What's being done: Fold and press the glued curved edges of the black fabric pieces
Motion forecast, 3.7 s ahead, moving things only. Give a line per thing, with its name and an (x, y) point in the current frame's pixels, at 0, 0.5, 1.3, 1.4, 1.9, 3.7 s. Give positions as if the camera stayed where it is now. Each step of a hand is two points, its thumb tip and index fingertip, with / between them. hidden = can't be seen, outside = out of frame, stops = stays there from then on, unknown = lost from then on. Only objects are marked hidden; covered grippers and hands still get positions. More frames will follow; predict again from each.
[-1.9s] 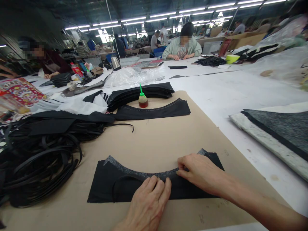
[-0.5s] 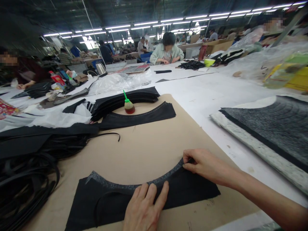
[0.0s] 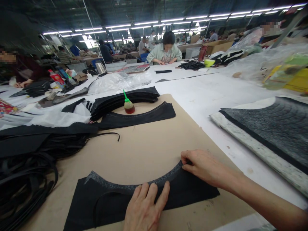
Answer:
thin black strip: (139, 193) (137, 194) (136, 194) (137, 194) (138, 193) (146, 194)
left hand: (157, 200)/(169, 182) (158, 197)/(169, 183) (159, 197)/(168, 182) (159, 197)/(169, 182) (160, 196)/(169, 182) (162, 202)/(162, 179)
right hand: (187, 166)/(188, 167) (186, 164)/(188, 160) (188, 158)/(190, 162) (188, 158)/(190, 162) (188, 157)/(191, 161) (184, 161)/(184, 158)

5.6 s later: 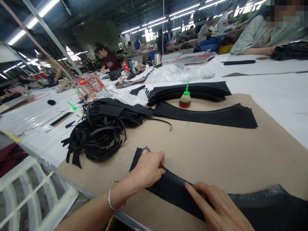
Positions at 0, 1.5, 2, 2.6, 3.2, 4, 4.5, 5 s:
curved black fabric piece: (193, 202) (193, 202) (193, 202) (193, 202) (193, 202) (193, 202) (171, 188) (168, 186)
thin black strip: (195, 192) (177, 186) (175, 185) (175, 183) (173, 183) (173, 183) hidden hidden
left hand: (162, 170)/(162, 167) (151, 157)/(150, 153) (146, 154)/(148, 152) (145, 152)/(145, 151) (139, 158)/(148, 156) (136, 152)/(144, 152) (144, 154)/(149, 153) (139, 148)/(143, 149)

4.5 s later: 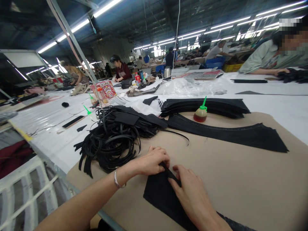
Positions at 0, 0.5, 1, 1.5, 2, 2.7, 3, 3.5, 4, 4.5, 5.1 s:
curved black fabric piece: (197, 217) (193, 214) (185, 213) (175, 210) (177, 212) (191, 215) (192, 214) (194, 214) (193, 211) (191, 209) (188, 210)
left hand: (163, 169)/(168, 169) (157, 162)/(162, 163) (155, 170)/(163, 170) (154, 171)/(162, 169) (154, 171)/(162, 169) (157, 178)/(165, 175) (157, 176)/(165, 173) (163, 167)/(170, 162) (163, 166)/(165, 168) (156, 162)/(165, 167) (153, 172)/(163, 170)
right hand: (175, 177)/(173, 170) (172, 175)/(168, 172) (169, 173)/(167, 176) (166, 173)/(167, 180) (168, 175)/(168, 179) (177, 185)/(167, 175) (182, 193)/(168, 178) (171, 175)/(171, 168) (173, 175)/(168, 174) (175, 184)/(166, 172) (175, 184)/(163, 170)

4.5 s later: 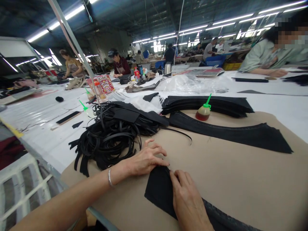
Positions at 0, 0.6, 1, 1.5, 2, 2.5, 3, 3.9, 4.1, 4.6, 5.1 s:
curved black fabric piece: (196, 213) (193, 214) (191, 213) (189, 212) (186, 211) (185, 210) (193, 215) outside outside outside outside
left hand: (158, 163)/(167, 168) (155, 173)/(165, 171) (155, 174)/(165, 170) (154, 175)/(164, 170) (154, 176)/(163, 171) (154, 177)/(162, 170) (151, 175)/(163, 172) (171, 183)/(180, 191) (170, 183)/(184, 192) (170, 185)/(181, 194) (173, 192)/(189, 195)
right hand: (177, 185)/(168, 172) (178, 185)/(165, 170) (177, 184)/(166, 169) (175, 179)/(164, 165) (173, 177)/(162, 164) (172, 174)/(160, 162) (182, 170)/(172, 160) (189, 196)/(186, 195) (191, 198)/(184, 194) (192, 200)/(185, 198) (197, 204)/(191, 208)

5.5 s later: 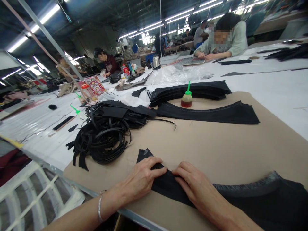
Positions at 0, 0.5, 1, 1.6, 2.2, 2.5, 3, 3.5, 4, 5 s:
curved black fabric piece: (193, 194) (193, 195) (196, 197) (198, 201) (207, 208) (206, 209) (206, 212) (211, 226) (210, 228) (215, 229)
left hand: (155, 172)/(168, 171) (159, 177)/(173, 174) (162, 178)/(174, 176) (168, 185)/(181, 180) (182, 199)/(195, 187) (180, 197)/(194, 191) (192, 201)/(205, 195) (194, 204)/(204, 199) (199, 205)/(212, 211) (210, 214)/(222, 214)
right hand: (177, 176)/(172, 180) (181, 179)/(176, 182) (188, 184)/(185, 191) (191, 187)/(186, 192) (200, 192)/(197, 196) (206, 197)/(203, 201) (205, 199)/(203, 203) (213, 215)/(213, 204) (223, 216)/(220, 213) (230, 217)/(223, 221)

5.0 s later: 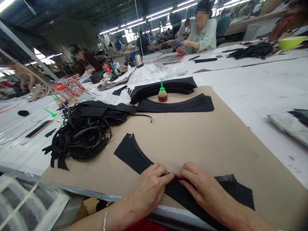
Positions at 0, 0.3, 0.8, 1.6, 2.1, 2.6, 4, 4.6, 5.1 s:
curved black fabric piece: (171, 189) (172, 190) (173, 190) (175, 191) (176, 193) (177, 193) (177, 193) (177, 191) (175, 189)
left hand: (168, 180)/(177, 178) (168, 182)/(178, 179) (169, 187)/(181, 179) (168, 189)/(177, 177) (177, 186)/(185, 177) (190, 189)/(204, 193) (202, 206)/(215, 193) (210, 207)/(224, 195) (207, 204)/(227, 190)
right hand: (182, 179)/(177, 183) (184, 180)/(181, 186) (189, 183)/(185, 189) (192, 188)/(187, 184) (199, 192)/(197, 188) (211, 193)/(210, 194) (226, 198)/(224, 200) (241, 199)/(228, 198) (246, 203)/(227, 192)

